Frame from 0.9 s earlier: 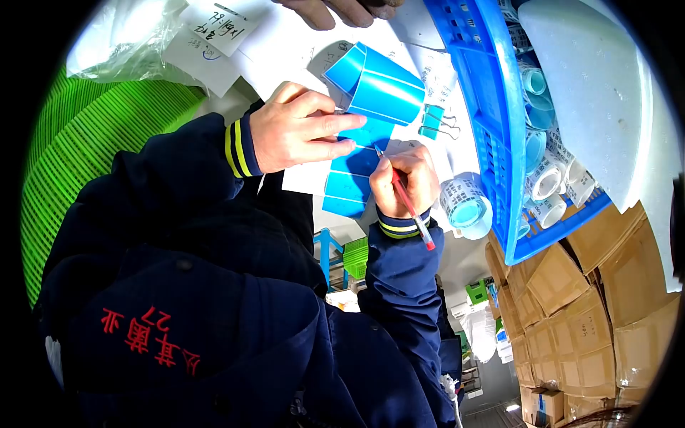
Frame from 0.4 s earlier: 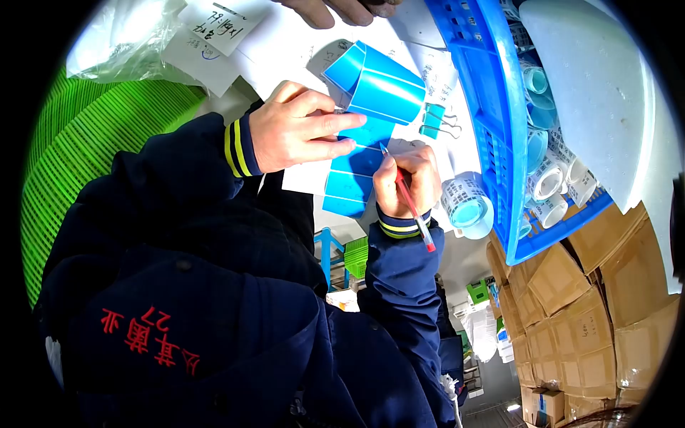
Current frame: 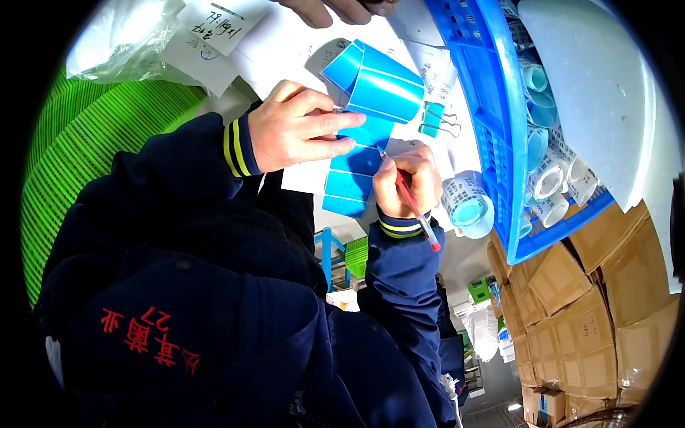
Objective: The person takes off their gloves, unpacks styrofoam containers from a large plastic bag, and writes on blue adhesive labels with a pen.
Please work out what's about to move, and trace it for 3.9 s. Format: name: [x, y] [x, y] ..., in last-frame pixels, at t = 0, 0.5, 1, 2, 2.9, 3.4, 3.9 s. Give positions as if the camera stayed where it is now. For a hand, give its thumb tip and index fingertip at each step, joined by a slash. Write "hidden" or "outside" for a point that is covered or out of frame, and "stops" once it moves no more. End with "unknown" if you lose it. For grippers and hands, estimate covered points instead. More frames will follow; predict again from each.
red pen: [410, 200] [430, 213] [425, 339] [401, 223] hidden hidden [409, 222]
strip of blue adhesive labels: [359, 152] [357, 151] [355, 192] [362, 160] [341, 158] [363, 168] [461, 220]
left hand: [327, 142]/[348, 142] [323, 136]/[353, 135] [330, 235]/[354, 196] [332, 164]/[339, 122] [396, 114]/[426, 111] [396, 121]/[411, 112] [407, 109]/[436, 98]
right hand: [387, 157]/[396, 163] [404, 175]/[421, 179] [389, 295]/[411, 296] [380, 208]/[380, 205] [392, 113]/[383, 115] [399, 122]/[394, 120] [509, 236]/[496, 235]

